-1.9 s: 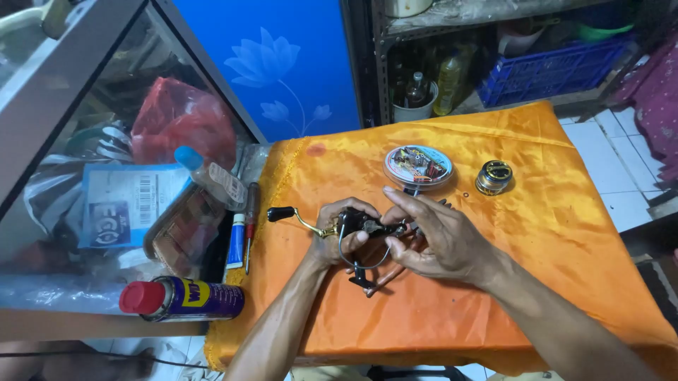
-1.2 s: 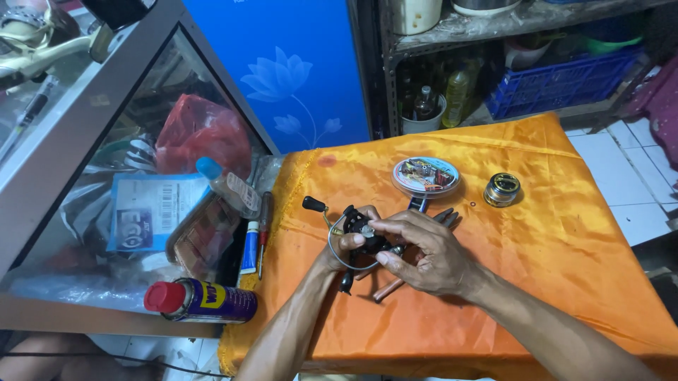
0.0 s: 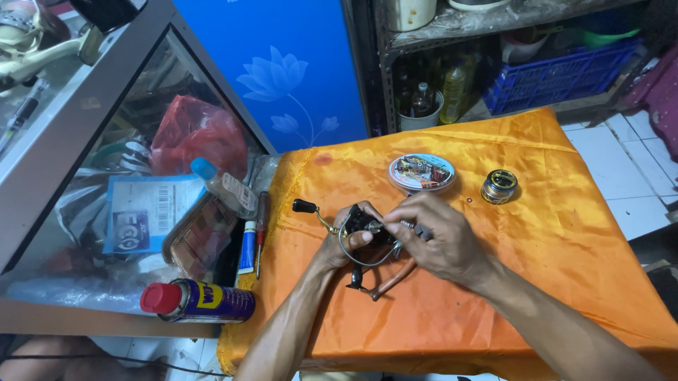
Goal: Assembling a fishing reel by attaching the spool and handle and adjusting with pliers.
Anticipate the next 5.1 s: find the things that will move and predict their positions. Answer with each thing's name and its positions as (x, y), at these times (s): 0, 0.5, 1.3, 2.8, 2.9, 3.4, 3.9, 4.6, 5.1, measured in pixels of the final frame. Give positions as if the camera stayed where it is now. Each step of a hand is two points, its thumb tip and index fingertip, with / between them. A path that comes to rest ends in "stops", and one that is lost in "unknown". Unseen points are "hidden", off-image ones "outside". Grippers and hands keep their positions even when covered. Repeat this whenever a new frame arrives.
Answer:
black spinning reel with gold handle: (362, 229) (352, 228) (345, 222) (352, 225) (354, 223) (355, 226) (351, 225) (306, 201) (317, 208)
black and gold reel spool with orange line: (499, 187) (499, 187) (499, 187) (499, 187) (499, 187) (499, 187) (498, 190) (548, 267) (563, 139)
black and gold drag knob: (503, 179) (503, 179) (503, 179) (503, 179) (503, 179) (503, 179) (506, 181) (540, 245) (557, 121)
left hand: (374, 237)/(380, 220) (350, 230)/(371, 219) (346, 228)/(372, 220) (351, 224)/(372, 221) (353, 225)/(373, 218) (357, 229)/(375, 217) (355, 229)/(373, 217) (305, 196)/(322, 186) (314, 204)/(328, 189)
right hand: (390, 224)/(383, 219) (401, 220)/(398, 217) (422, 200)/(412, 198) (490, 174)/(495, 159) (509, 196)/(510, 180) (521, 200)/(519, 186) (486, 197)/(499, 181) (556, 260)/(504, 254) (574, 161)/(567, 142)

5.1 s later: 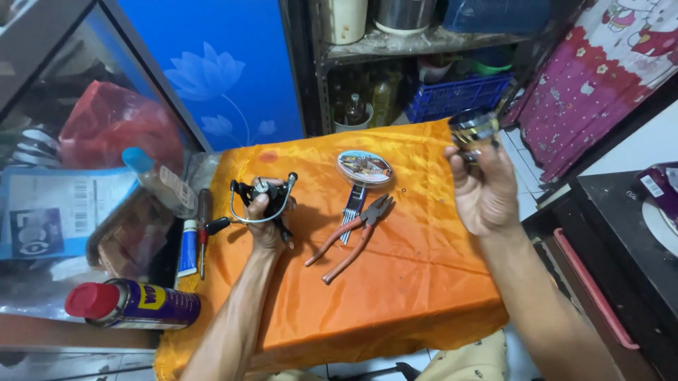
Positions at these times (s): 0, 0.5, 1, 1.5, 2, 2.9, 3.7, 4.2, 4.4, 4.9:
black spinning reel with gold handle: (267, 200) (274, 202) (275, 203) (275, 199) (284, 195) (305, 206) (302, 209) stops
black and gold reel spool with orange line: (474, 131) (416, 159) (409, 197) (405, 215) (432, 212) (332, 185) (311, 203) stops
black and gold drag knob: (469, 116) (403, 156) (393, 197) (390, 216) (403, 234) stops
left hand: (264, 195)/(277, 182) (269, 197)/(284, 183) (271, 197)/(281, 185) (271, 192)/(282, 182) (288, 189)/(292, 182) (320, 201)/(319, 192) (309, 214)/(314, 197) (292, 213)/(315, 200) (314, 219)/(315, 200) (310, 213)/(313, 197)
right hand: (482, 148)/(476, 134) (408, 173)/(425, 146) (403, 213)/(399, 184) (402, 228)/(392, 206) (464, 222)/(426, 185) (340, 202)/(326, 164) (318, 222)/(302, 184) (319, 221)/(313, 185) (314, 217)/(325, 187) (317, 220)/(319, 187)

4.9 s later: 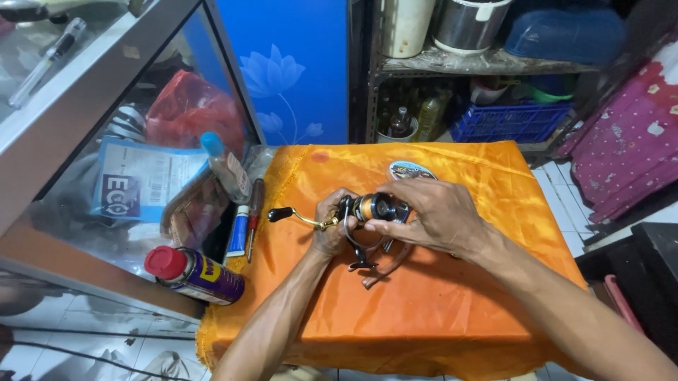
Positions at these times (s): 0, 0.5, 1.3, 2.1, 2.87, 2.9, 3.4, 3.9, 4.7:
black and gold reel spool with orange line: (373, 207) (371, 211) (373, 210) (375, 210) (381, 213) (381, 212) (377, 210) (374, 209) (386, 211)
right hand: (372, 224)/(378, 193) (377, 230)/(370, 192) (377, 229)/(367, 193) (376, 226)/(380, 192) (381, 229)/(369, 192) (381, 228)/(369, 191) (374, 232)/(379, 194) (387, 227)/(378, 196) (390, 230)/(386, 192)

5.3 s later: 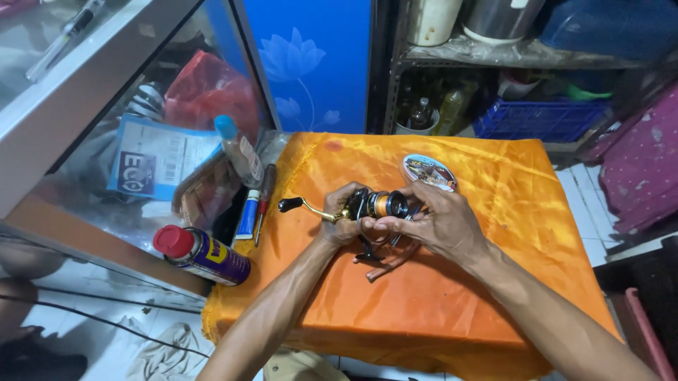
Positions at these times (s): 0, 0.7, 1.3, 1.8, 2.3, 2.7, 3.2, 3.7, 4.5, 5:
black spinning reel with gold handle: (359, 208) (361, 209) (358, 210) (347, 204) (356, 200) (359, 196) stops
black and gold reel spool with orange line: (387, 205) (387, 211) (381, 209) (361, 194) (372, 192) (379, 190) (381, 190) stops
black and gold drag knob: (468, 251) (468, 251) (468, 251) (468, 251) (464, 248) (463, 232) (395, 186) (398, 185) stops
left hand: (381, 220)/(374, 197) (378, 214)/(376, 199) (371, 213)/(375, 199) (356, 200)/(359, 188) (364, 194)/(364, 187) (370, 193)/(365, 192) (380, 195)/(370, 192) (381, 195)/(368, 192) stops
right hand: (388, 221)/(401, 195) (397, 227)/(374, 194) (384, 227)/(377, 189) (472, 248)/(466, 233) (469, 248)/(465, 246) (463, 242)/(454, 227) (394, 192)/(394, 175) (407, 186)/(405, 174) (399, 194)/(400, 181) (406, 188)/(405, 173)

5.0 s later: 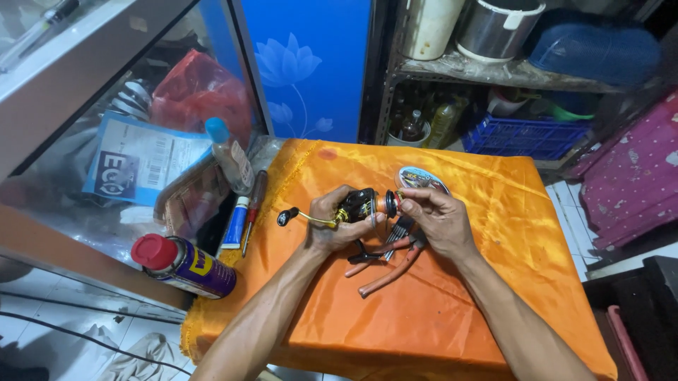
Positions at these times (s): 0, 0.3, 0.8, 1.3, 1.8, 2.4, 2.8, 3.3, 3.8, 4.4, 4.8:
black spinning reel with gold handle: (358, 205) (357, 206) (360, 209) (362, 211) (362, 216) (357, 211) (359, 211) (361, 219) (358, 219) (362, 221) (373, 222)
black and gold reel spool with orange line: (383, 204) (382, 204) (386, 207) (388, 210) (388, 215) (383, 211) (384, 211) (387, 223) (383, 224) (389, 223) (401, 225)
black and gold drag knob: (398, 202) (396, 203) (401, 206) (401, 208) (402, 213) (397, 210) (398, 212) (402, 225) (399, 226) (406, 226) (423, 229)
left hand: (380, 214)/(363, 200) (380, 214)/(360, 200) (385, 218)/(365, 201) (386, 220)/(367, 202) (388, 231)/(370, 206) (382, 223)/(366, 204) (383, 223)/(366, 205) (384, 234)/(371, 211) (381, 231)/(371, 213) (389, 233)/(373, 211) (394, 229)/(380, 220)
right hand: (404, 203)/(402, 188) (396, 210)/(399, 195) (402, 203)/(405, 194) (404, 206)/(401, 194) (400, 211)/(402, 199) (396, 214)/(399, 203) (400, 220)/(395, 211) (404, 217)/(402, 222) (402, 225)/(402, 222) (411, 218)/(411, 213) (425, 222)/(429, 230)

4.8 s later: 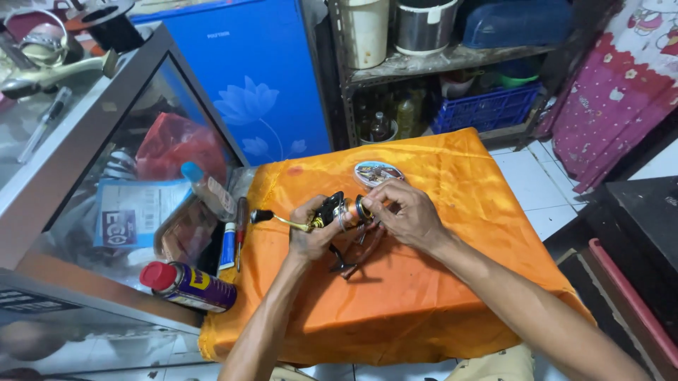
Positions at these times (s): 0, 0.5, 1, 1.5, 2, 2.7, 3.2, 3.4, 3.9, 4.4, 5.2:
black spinning reel with gold handle: (332, 213) (284, 270) (301, 305) (350, 341) (427, 356) (530, 308) (540, 309) (542, 309) (487, 304) (425, 268) (439, 264)
black and gold reel spool with orange line: (355, 210) (303, 254) (311, 280) (351, 314) (409, 338) (506, 290) (515, 280) (518, 280) (474, 271) (416, 244) (433, 245)
black and gold drag knob: (366, 206) (311, 250) (316, 270) (352, 302) (400, 328) (495, 280) (507, 269) (511, 270) (468, 258) (413, 234) (431, 235)
left hand: (350, 214)/(338, 210) (288, 256)/(286, 273) (283, 299)/(303, 300) (354, 367)/(341, 320) (406, 268)/(416, 238) outside outside outside outside (378, 286)/(364, 299) (378, 242)/(371, 222)
right hand: (365, 200)/(372, 206) (352, 310)/(334, 246) (348, 365)/(340, 326) outside (466, 362)/outside (571, 310)/(552, 331) (593, 301)/(565, 312) (595, 295)/(568, 309) (531, 278)/(513, 285) (450, 243)/(436, 255) (466, 244)/(450, 252)

